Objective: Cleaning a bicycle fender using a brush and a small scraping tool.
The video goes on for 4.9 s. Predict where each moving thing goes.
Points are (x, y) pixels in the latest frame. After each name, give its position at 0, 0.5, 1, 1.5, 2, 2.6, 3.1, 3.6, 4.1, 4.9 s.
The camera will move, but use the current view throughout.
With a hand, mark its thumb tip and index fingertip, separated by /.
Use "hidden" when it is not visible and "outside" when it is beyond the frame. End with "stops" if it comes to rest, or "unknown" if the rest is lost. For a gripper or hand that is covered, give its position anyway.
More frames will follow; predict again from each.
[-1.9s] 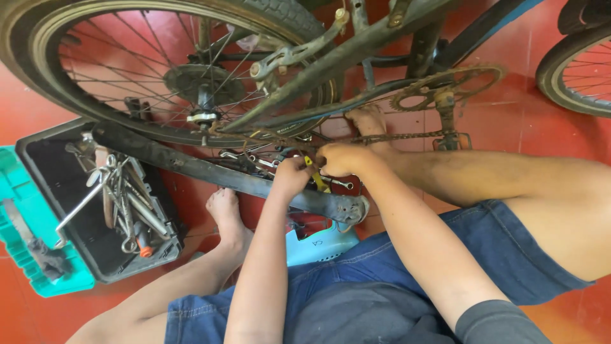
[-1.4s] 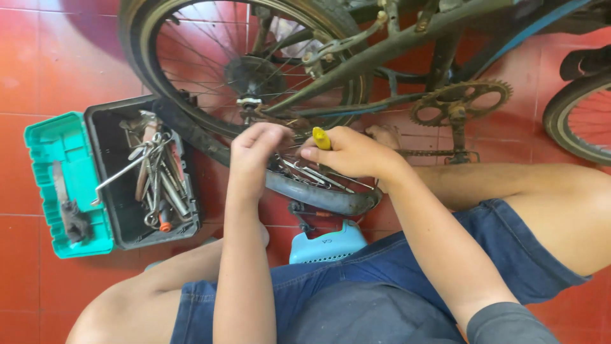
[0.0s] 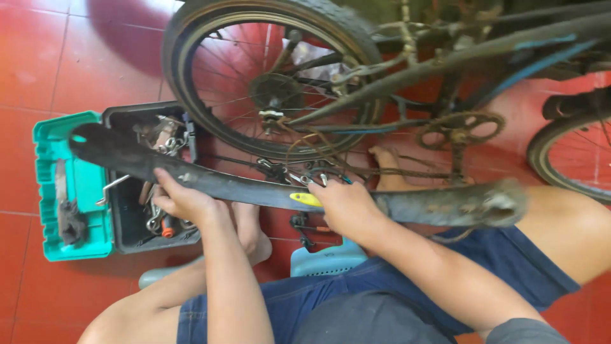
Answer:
black curved bicycle fender: (267, 194) (410, 201) (456, 215) (516, 246) (437, 232) (434, 232) (430, 232) (429, 227) (433, 230) (441, 225)
yellow-handled paintbrush: (315, 201) (508, 225) (529, 234) (443, 209) (320, 204) (310, 216) (320, 209) (314, 212) (317, 209) (332, 215)
left hand: (157, 172)/(164, 181) (290, 166)/(283, 135) (248, 196)/(297, 176) (237, 205)/(283, 178) (217, 208)/(275, 168) (226, 207)/(281, 175) (220, 215)/(273, 179) (215, 214)/(275, 175) (222, 209)/(279, 174) (197, 210)/(269, 174)
right hand: (329, 213)/(314, 187) (507, 252)/(484, 195) (535, 250)/(512, 203) (426, 200)/(402, 195) (292, 193)/(289, 196) (287, 215)/(284, 210) (312, 209)/(326, 211) (286, 211)/(285, 206) (298, 213)/(300, 208) (312, 219)/(323, 215)

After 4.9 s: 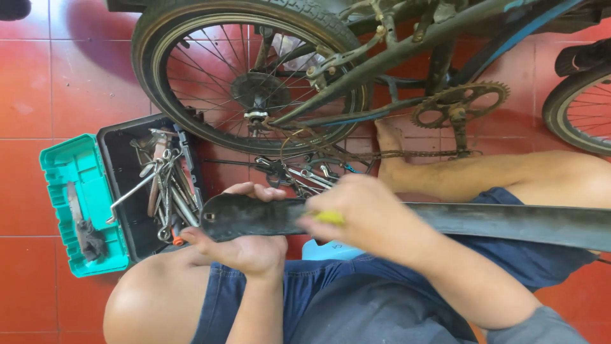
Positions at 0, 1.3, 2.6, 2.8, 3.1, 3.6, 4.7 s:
black curved bicycle fender: (439, 218) (407, 203) (409, 204) (401, 201) (407, 205) (418, 206) (400, 207)
yellow-handled paintbrush: (323, 218) (318, 196) (299, 206) (290, 225) (293, 213) (310, 208) (287, 211)
left hand: (182, 232)/(252, 184) (171, 253)/(226, 186) (180, 260)/(234, 179) (174, 264)/(235, 181) (177, 266)/(233, 180) (177, 263)/(233, 180) (184, 265)/(238, 183)
right hand: (302, 225)/(314, 219) (292, 210)/(302, 196) (294, 218)/(299, 206) (255, 240)/(243, 220) (274, 224)/(282, 213) (296, 224)/(301, 212) (249, 226)/(254, 229)

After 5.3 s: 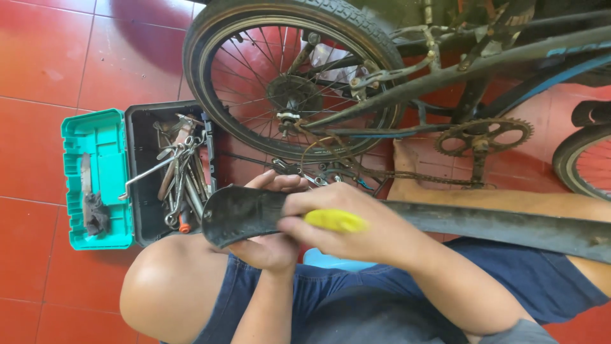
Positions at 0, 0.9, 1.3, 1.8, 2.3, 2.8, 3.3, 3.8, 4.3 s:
black curved bicycle fender: (430, 218) (426, 215) (426, 214) (421, 216) (426, 213) (446, 219) (329, 207) (331, 203) (298, 201)
yellow-handled paintbrush: (315, 218) (320, 219) (318, 214) (314, 210) (319, 209) (346, 207) (359, 201) (375, 185) (355, 205)
left hand: (227, 237)/(273, 173) (228, 236)/(267, 168) (227, 223)/(274, 164) (233, 226)/(274, 170) (219, 228)/(271, 167) (231, 227)/(265, 169) (169, 274)/(213, 174) (214, 228)/(209, 138) (240, 216)/(294, 174)
right hand: (295, 226)/(293, 229) (286, 220)/(294, 226) (268, 211)/(268, 219) (278, 205)/(271, 213) (276, 211)/(285, 219) (319, 215)/(320, 213) (332, 208)/(344, 215) (341, 184)/(341, 200) (334, 207)/(318, 198)

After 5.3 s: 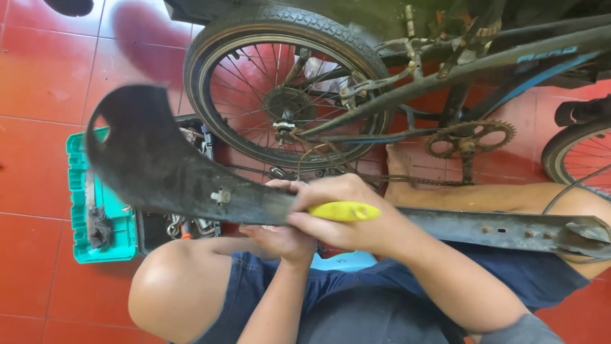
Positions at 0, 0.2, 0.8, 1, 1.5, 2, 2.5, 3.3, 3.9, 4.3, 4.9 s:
black curved bicycle fender: (282, 207) (292, 209) (373, 218) (311, 215) (304, 217) (279, 213) (293, 212) (202, 184) (251, 112) (223, 101) (219, 138)
yellow-handled paintbrush: (323, 210) (328, 211) (313, 214) (337, 209) (334, 216) (330, 212) (347, 205) (344, 233) (402, 177) (327, 140) (300, 157)
left hand: (243, 227)/(270, 185) (241, 230)/(290, 187) (242, 222)/(288, 184) (238, 220)/(274, 183) (240, 242)/(284, 195) (240, 232)/(267, 188) (210, 236)/(265, 187) (59, 190)/(146, 125) (266, 133)/(275, 109) (218, 120)/(257, 92) (166, 141)/(244, 120)
right hand: (293, 218)/(291, 221) (313, 222)/(309, 222) (270, 226)/(264, 219) (334, 219)/(347, 224) (320, 226)/(313, 229) (295, 218)/(288, 218) (327, 217)/(319, 220) (306, 245)/(290, 227) (361, 180)/(350, 164) (278, 139)/(266, 108) (253, 141)/(251, 138)

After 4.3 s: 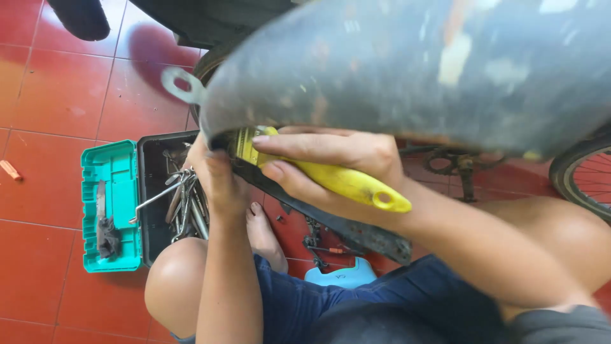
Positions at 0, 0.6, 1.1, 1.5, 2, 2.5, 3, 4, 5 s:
black curved bicycle fender: (218, 134) (217, 164) (208, 148) (224, 149) (215, 153) (213, 155) (233, 146) (219, 169) (224, 179)
yellow-handled paintbrush: (315, 171) (291, 185) (281, 184) (293, 175) (296, 184) (306, 174) (314, 178) (300, 194) (307, 186)
left hand: (211, 154)/(252, 122) (166, 169)/(242, 146) (170, 162)/(243, 135) (180, 151)/(242, 127) (157, 158)/(217, 126) (158, 158)/(215, 130) (183, 151)/(215, 119) (238, 150)/(251, 150) (238, 157)/(248, 166)
right hand: (269, 169)/(256, 142) (247, 170)/(244, 168) (258, 179)/(253, 174) (280, 169)/(271, 165) (280, 179)/(278, 180) (290, 172)/(286, 179) (304, 173)/(287, 167) (286, 195)/(286, 181) (293, 182)/(293, 177)

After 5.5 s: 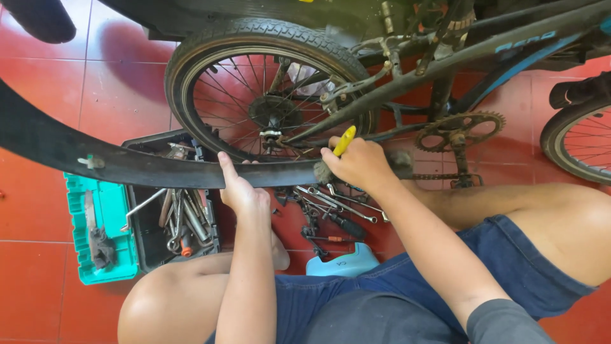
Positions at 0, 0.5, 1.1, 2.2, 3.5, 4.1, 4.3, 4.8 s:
black curved bicycle fender: (210, 175) (210, 205) (200, 204) (198, 195) (184, 198) (185, 204) (191, 194) (188, 198)
yellow-handled paintbrush: (338, 150) (320, 156) (317, 160) (296, 173) (306, 152) (321, 151) (287, 179) (343, 136)
left hand: (223, 152)/(229, 163) (227, 188)/(264, 168) (227, 179)/(258, 177) (243, 172)/(270, 174) (224, 184)/(244, 181) (229, 179)/(248, 182) (244, 177)/(261, 182) (235, 176)/(253, 180)
right hand: (325, 152)/(331, 156) (310, 163)/(315, 163) (306, 171)/(321, 175) (279, 180)/(290, 180) (298, 163)/(315, 168) (313, 165)/(333, 166) (284, 189)/(300, 183) (323, 147)/(353, 160)

